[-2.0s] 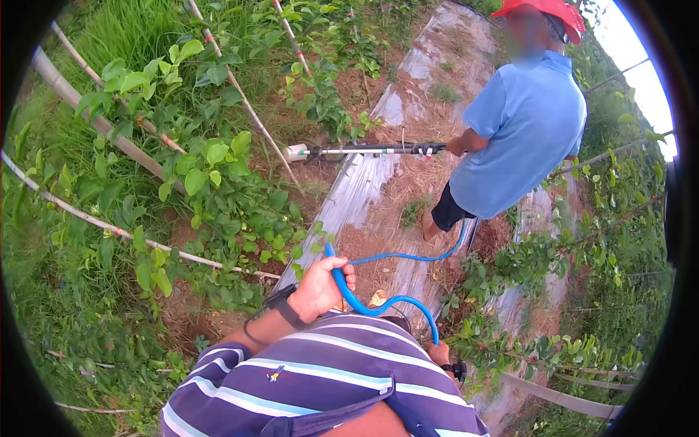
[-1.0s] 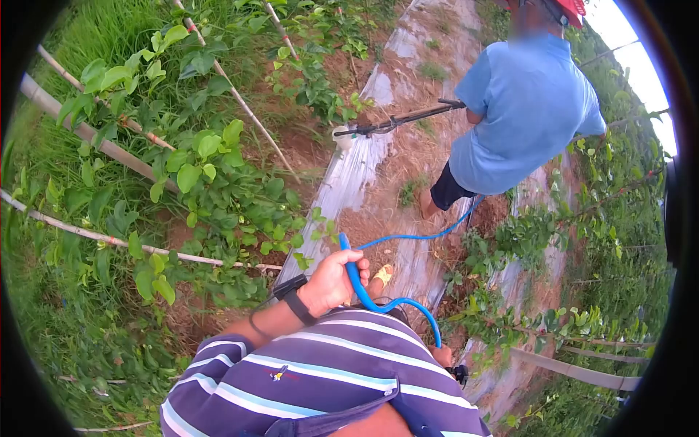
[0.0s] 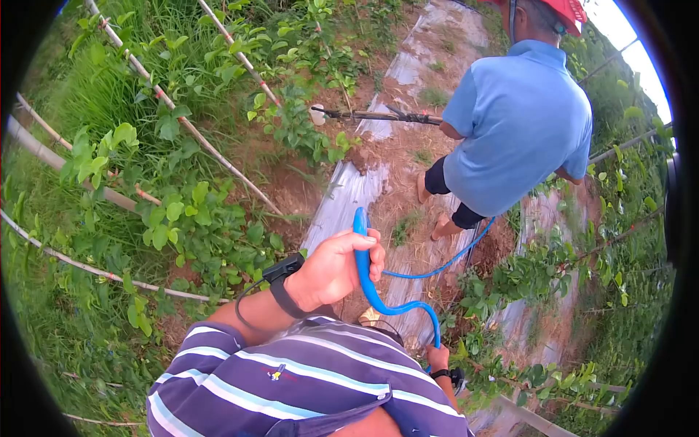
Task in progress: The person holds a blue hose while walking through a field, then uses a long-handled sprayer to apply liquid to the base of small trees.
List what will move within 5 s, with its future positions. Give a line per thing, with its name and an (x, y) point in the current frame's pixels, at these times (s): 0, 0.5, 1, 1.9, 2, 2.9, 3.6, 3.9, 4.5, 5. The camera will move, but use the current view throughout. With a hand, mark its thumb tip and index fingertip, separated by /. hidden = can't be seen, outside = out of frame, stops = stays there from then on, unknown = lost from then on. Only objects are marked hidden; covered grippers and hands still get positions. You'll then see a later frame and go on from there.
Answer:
blue hose: (391, 311) (395, 280) (428, 241) (401, 264) (395, 271) (380, 217) (375, 193) (368, 210) (370, 216) (385, 207)
left hand: (368, 239)/(379, 239) (373, 161)/(386, 167) (385, 165)/(385, 170) (346, 203)/(349, 207) (342, 206)/(345, 208) (333, 153)/(335, 153) (344, 118)/(344, 120) (343, 130)/(343, 133) (338, 135)/(336, 139) (346, 135)/(345, 138)
right hand: (429, 347)/(428, 349) (428, 349)/(431, 350) (456, 310)/(454, 316) (440, 325)/(439, 331) (433, 326)/(433, 333) (427, 300)/(428, 306) (410, 283)/(415, 293) (399, 300)/(405, 310) (396, 307)/(404, 316) (410, 298)/(412, 306)

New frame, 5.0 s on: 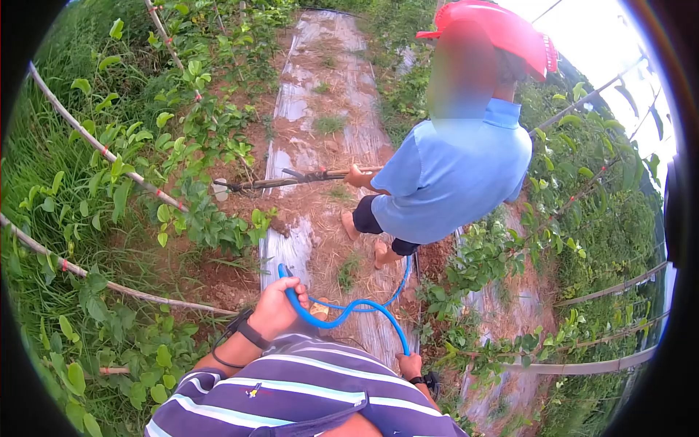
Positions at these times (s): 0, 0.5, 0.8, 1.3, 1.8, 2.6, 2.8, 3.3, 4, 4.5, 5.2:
blue hose: (349, 308) (347, 326) (353, 313) (400, 265) (344, 319) (339, 316) (339, 327) (346, 328) (346, 325) (345, 320) (347, 312)
left hand: (295, 279)/(296, 284) (301, 289)/(303, 297) (299, 294)/(301, 300) (281, 279)/(279, 285) (289, 271)/(289, 276) (291, 280)/(292, 288) (292, 287)/(293, 294) (308, 286)/(310, 289) (306, 287)/(307, 293) (301, 284)/(302, 288) (308, 269)/(307, 275)
right hand: (398, 356)/(403, 360) (395, 366)/(401, 368) (407, 354)/(408, 355) (475, 305)/(476, 307) (402, 350)/(405, 352) (389, 362)/(393, 363) (390, 368)/(395, 369) stops

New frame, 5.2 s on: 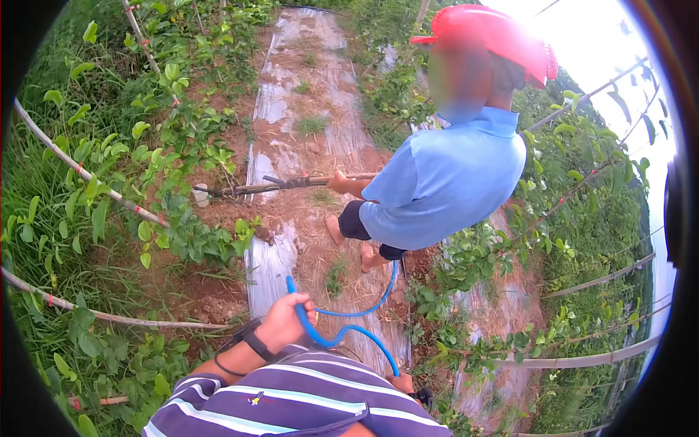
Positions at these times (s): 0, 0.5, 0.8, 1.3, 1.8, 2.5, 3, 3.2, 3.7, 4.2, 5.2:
blue hose: (345, 329) (346, 313) (363, 293) (358, 307) (350, 344) (338, 330) (345, 316) (348, 307) (359, 317) (376, 341) (360, 330)
left hand: (306, 295)/(305, 301) (311, 267)/(310, 275) (315, 256)/(313, 262) (318, 281)/(318, 286) (307, 306)/(307, 311) (301, 287)/(301, 291) (317, 263)/(317, 267) (320, 257)/(320, 262) (332, 270)/(331, 277) (344, 302)/(342, 308) (325, 281)/(325, 287)
right hand: (387, 376)/(390, 379) (387, 372)/(389, 375) (396, 355)/(396, 358) (406, 344)/(407, 348) (397, 382)/(399, 387) (388, 368)/(391, 373) (388, 367)/(390, 370) (389, 369)/(389, 371) (388, 377)/(391, 382) (386, 390)/(385, 396) (390, 383)/(392, 387)

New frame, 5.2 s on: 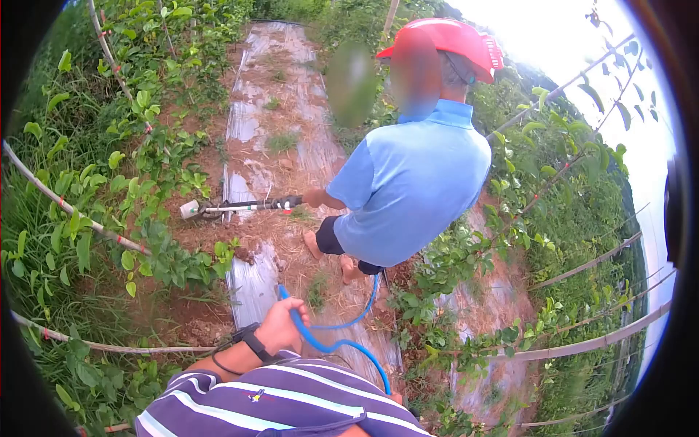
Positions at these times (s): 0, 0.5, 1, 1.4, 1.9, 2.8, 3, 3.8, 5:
blue hose: (341, 343) (334, 323) (328, 332) (327, 342) (314, 334) (343, 299) (332, 280) (342, 263) (332, 289)
left hand: (299, 300)/(299, 306) (296, 281)/(295, 287) (294, 290)/(293, 295) (291, 303)/(292, 310) (271, 273)/(271, 279) (319, 220)/(320, 223) (298, 211)/(298, 216) (276, 224)/(277, 229) (287, 237)/(288, 241)
right hand: (380, 391)/(383, 394) (377, 379)/(379, 385) (374, 383)/(377, 387) (372, 381)/(375, 384) (369, 383)/(371, 384) (380, 352)/(383, 358) (379, 334)/(381, 338) (406, 294)/(408, 300) (386, 327)/(388, 330)

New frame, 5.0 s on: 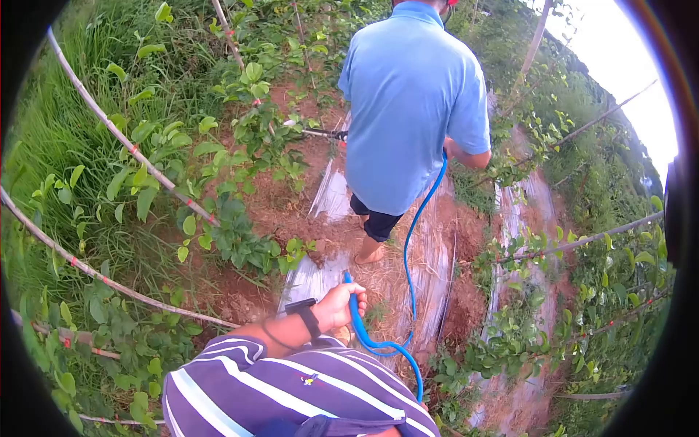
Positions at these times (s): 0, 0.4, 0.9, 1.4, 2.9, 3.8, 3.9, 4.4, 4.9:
blue hose: (382, 345) (380, 327) (383, 335) (389, 339) (373, 332) (372, 328) stops
left hand: (362, 288)/(361, 293) (358, 275)/(358, 280) (367, 281)/(365, 284) (378, 289)/(376, 294) (363, 277)/(362, 280) (360, 271)/(359, 276) stops
right hand: (412, 394)/(411, 397) (408, 390)/(408, 394) (401, 398)/(401, 400) (395, 397)/(393, 400) (389, 394)/(389, 396) (393, 389)/(394, 390) stops

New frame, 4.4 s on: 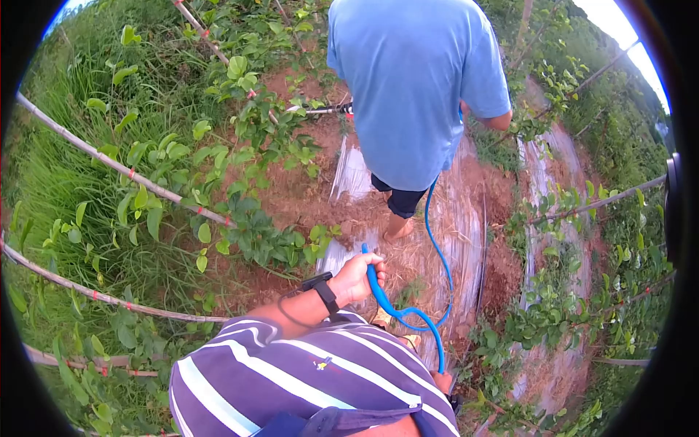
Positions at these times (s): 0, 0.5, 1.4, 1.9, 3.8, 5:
blue hose: (403, 312) (405, 312) (406, 314) (415, 332) (402, 348) (408, 344)
left hand: (379, 257)/(379, 262) (377, 260)/(376, 264) (381, 262)/(380, 266) (383, 286)/(381, 293) (359, 318)/(359, 325) (380, 292)/(381, 299)
right hand: (433, 373)/(435, 374) (431, 372)/(433, 375) (433, 373)/(434, 374) (442, 386)/(443, 388) (441, 387)/(443, 390) (440, 391)/(440, 393)

